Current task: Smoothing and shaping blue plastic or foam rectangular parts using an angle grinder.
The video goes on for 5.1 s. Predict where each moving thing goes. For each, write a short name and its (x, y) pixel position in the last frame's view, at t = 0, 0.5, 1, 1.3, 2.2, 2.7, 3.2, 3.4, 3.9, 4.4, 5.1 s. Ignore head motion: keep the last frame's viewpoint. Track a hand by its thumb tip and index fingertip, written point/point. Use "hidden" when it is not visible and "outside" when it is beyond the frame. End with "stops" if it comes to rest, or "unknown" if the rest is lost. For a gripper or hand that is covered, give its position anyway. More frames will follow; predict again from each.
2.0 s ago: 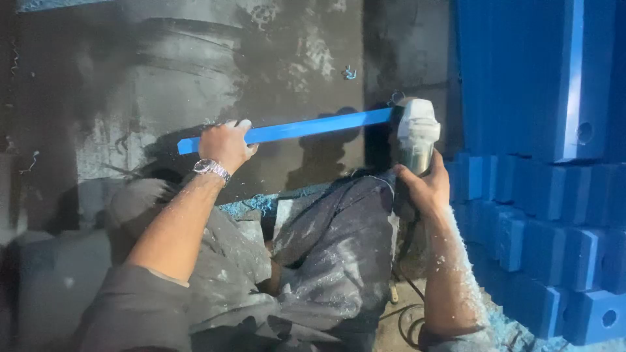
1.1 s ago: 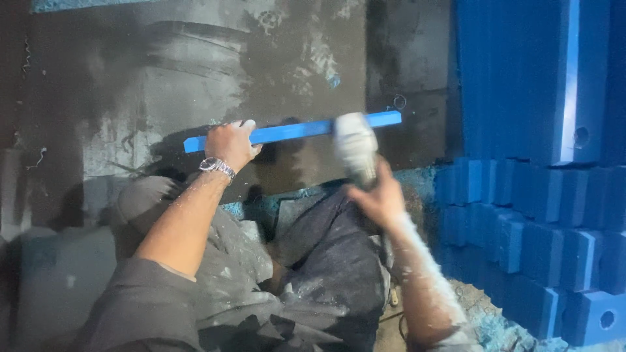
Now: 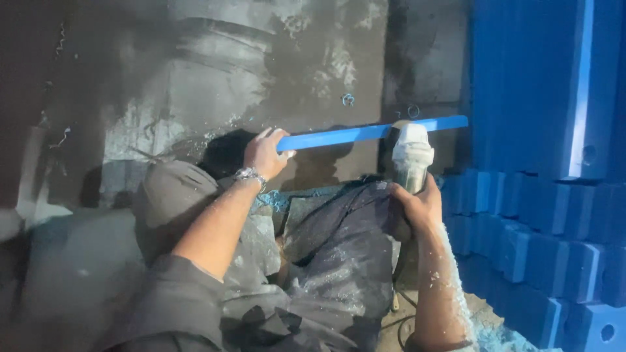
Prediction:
blue plastic bar with two holes: (372, 132) (382, 132) (379, 132) (387, 130) (392, 133) (391, 138) (393, 138) (386, 137) (334, 133) (328, 131) (326, 131)
angle grinder: (411, 168) (341, 168) (390, 167) (322, 171) (373, 180) (329, 190) (392, 185) (438, 176) (385, 191) (351, 161) (446, 152)
left hand: (292, 150)/(287, 137) (295, 150)/(292, 132) (296, 151)/(296, 136) (291, 154)/(294, 132) (300, 153)/(299, 135) (296, 156)/(304, 141) (292, 160)/(303, 139) (297, 157)/(299, 139) (257, 151)/(259, 135) (271, 144)/(279, 131) (277, 150)/(278, 131)
right hand: (394, 184)/(412, 168) (336, 197)/(364, 175) (372, 189)/(396, 169) (315, 200)/(341, 176) (355, 205)/(381, 182) (318, 221)/(339, 192) (377, 206)/(390, 187) (419, 190)/(430, 178) (370, 212)/(390, 189) (340, 187)/(364, 160) (433, 161)/(441, 152)

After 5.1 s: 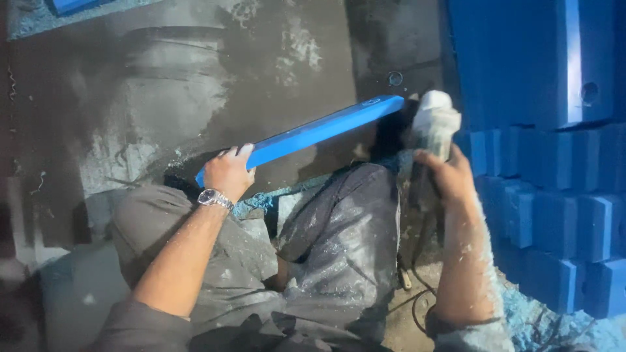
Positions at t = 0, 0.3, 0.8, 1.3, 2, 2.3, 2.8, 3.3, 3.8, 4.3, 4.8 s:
blue plastic bar with two holes: (301, 138) (298, 124) (265, 108) (254, 250) (227, 234) (226, 232) (230, 228) (222, 238) (212, 242) (232, 232) (236, 231)
angle grinder: (431, 142) (453, 171) (467, 230) (457, 301) (411, 315) (393, 319) (401, 329) (395, 322) (376, 322) (407, 322) (404, 322)
left hand: (254, 167)/(251, 147) (222, 163)/(212, 150) (201, 136)/(139, 97) (281, 261)/(272, 249) (254, 287)/(266, 248) (260, 280)/(269, 245) (262, 269)/(275, 236) (261, 285)/(267, 249) (247, 292)/(260, 248) (277, 285)/(286, 258) (279, 285)/(288, 259)
right hand: (417, 155)/(427, 142) (436, 187)/(445, 172) (445, 252)/(459, 222) (415, 348)/(450, 289) outside/(411, 292) outside/(400, 297) outside/(400, 304) outside/(397, 303) outside/(379, 306) outside/(411, 313) outside/(402, 310)

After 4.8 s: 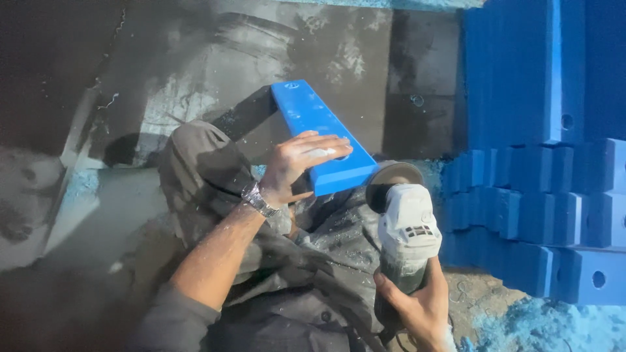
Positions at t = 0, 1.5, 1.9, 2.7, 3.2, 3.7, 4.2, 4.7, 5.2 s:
blue plastic bar with two holes: (319, 132) (326, 134) (337, 139) (351, 147) (346, 147) (342, 148) (341, 147) (342, 146) (344, 126)
angle grinder: (406, 242) (402, 260) (433, 256) (421, 273) (417, 236) (414, 239) (408, 242) (418, 241) (409, 253)
left hand: (329, 185)/(347, 151) (333, 173)/(352, 164) (338, 175)/(353, 164) (356, 193)/(368, 174) (348, 192)/(361, 177) (345, 194)/(357, 178) (344, 191)/(357, 177) (342, 191)/(357, 179) (337, 165)/(353, 150)
right hand: (378, 276)/(404, 239) (385, 310)/(405, 261) (412, 299)/(433, 267) (397, 302)/(430, 281) (415, 263)/(420, 237) (402, 261)/(412, 241) (397, 259)/(420, 254) (403, 257)/(428, 256) (385, 287)/(391, 279)

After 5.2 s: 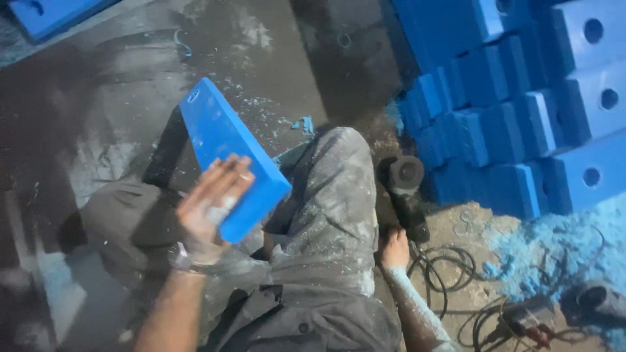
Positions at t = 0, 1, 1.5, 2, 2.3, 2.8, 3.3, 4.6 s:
blue plastic bar with two holes: (230, 152) (214, 143) (225, 144) (228, 141) (225, 140) (224, 139) (226, 139) (269, 108)
small deburring knife: hidden (343, 176) (300, 123) (295, 109) (306, 116) (304, 112) (303, 108) (271, 134)
left hand: (245, 196)/(252, 176) (244, 165)/(224, 120) (249, 161)/(229, 120) (251, 158)/(231, 117) (249, 155)/(229, 115) (252, 154)/(230, 115) (252, 153)/(231, 116) (226, 168)/(203, 131)
right hand: (389, 241)/(392, 231) (340, 181)/(345, 171) (301, 131)/(300, 119) (291, 113)/(300, 110) (306, 119)/(315, 116) (295, 129)/(302, 125) (300, 110)/(312, 104) (266, 141)/(271, 129)

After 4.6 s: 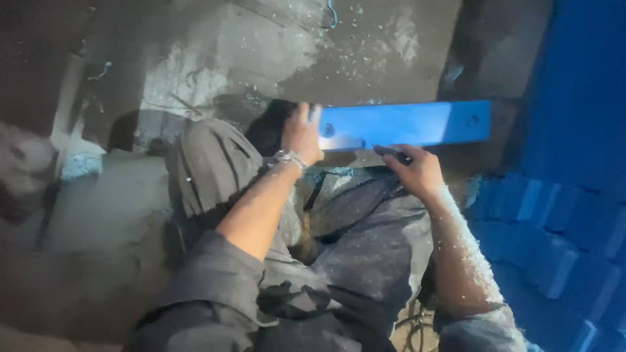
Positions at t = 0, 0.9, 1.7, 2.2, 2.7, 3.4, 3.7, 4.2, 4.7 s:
blue plastic bar with two holes: (399, 124) (420, 129) (422, 125) (423, 123) (426, 125) (425, 117) (395, 137) outside outside
small deburring knife: (393, 154) (339, 124) (363, 135) (339, 118) (382, 120) (418, 165) (385, 169) (398, 37) (351, 130)
left hand: (318, 153)/(318, 106) (340, 156)/(335, 104) (341, 154)/(333, 102) (342, 152)/(335, 101) (345, 153)/(334, 102) (352, 157)/(327, 132) (324, 188)/(330, 126) (308, 160)/(287, 141) (319, 173)/(311, 166)
right hand: (386, 158)/(393, 147) (348, 125)/(351, 126) (359, 138)/(372, 140) (353, 114)/(359, 111) (372, 119)/(388, 127) (438, 147)/(416, 153) (394, 149)/(385, 158) outside (344, 122)/(345, 123)

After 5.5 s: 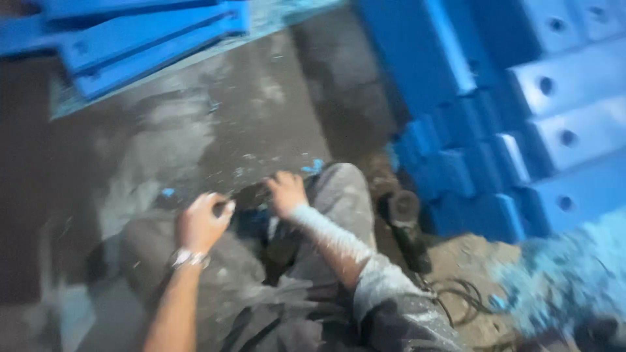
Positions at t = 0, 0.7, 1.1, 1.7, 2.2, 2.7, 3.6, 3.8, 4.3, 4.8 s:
angle grinder: (409, 231) (409, 231) (409, 231) (409, 231) (409, 231) (409, 231) (410, 230) (409, 227) (409, 228) (374, 201)
small deburring knife: (272, 179) (285, 191) stops
blue plastic bar with two holes: (592, 191) (617, 214) (594, 222) (461, 242) (330, 218) (279, 165) (272, 148) (270, 148) (274, 151) (260, 159)
left hand: (232, 204)/(223, 200) (330, 240)/(327, 231) (428, 259)/(427, 250) (348, 249)/(347, 241) (217, 230)/(212, 211) (206, 179)/(211, 181) (205, 169)/(175, 167) (204, 171)/(172, 169) (220, 172)/(201, 167) (237, 180)/(222, 166)
right hand: (272, 199)/(267, 179) (483, 249)/(536, 227) (463, 255)/(482, 241) (515, 277)/(490, 256) (397, 214)/(393, 203) (322, 143)/(319, 151) (401, 256)/(429, 245) (400, 249)/(430, 238) (403, 255)/(424, 246) (370, 227)/(376, 210)

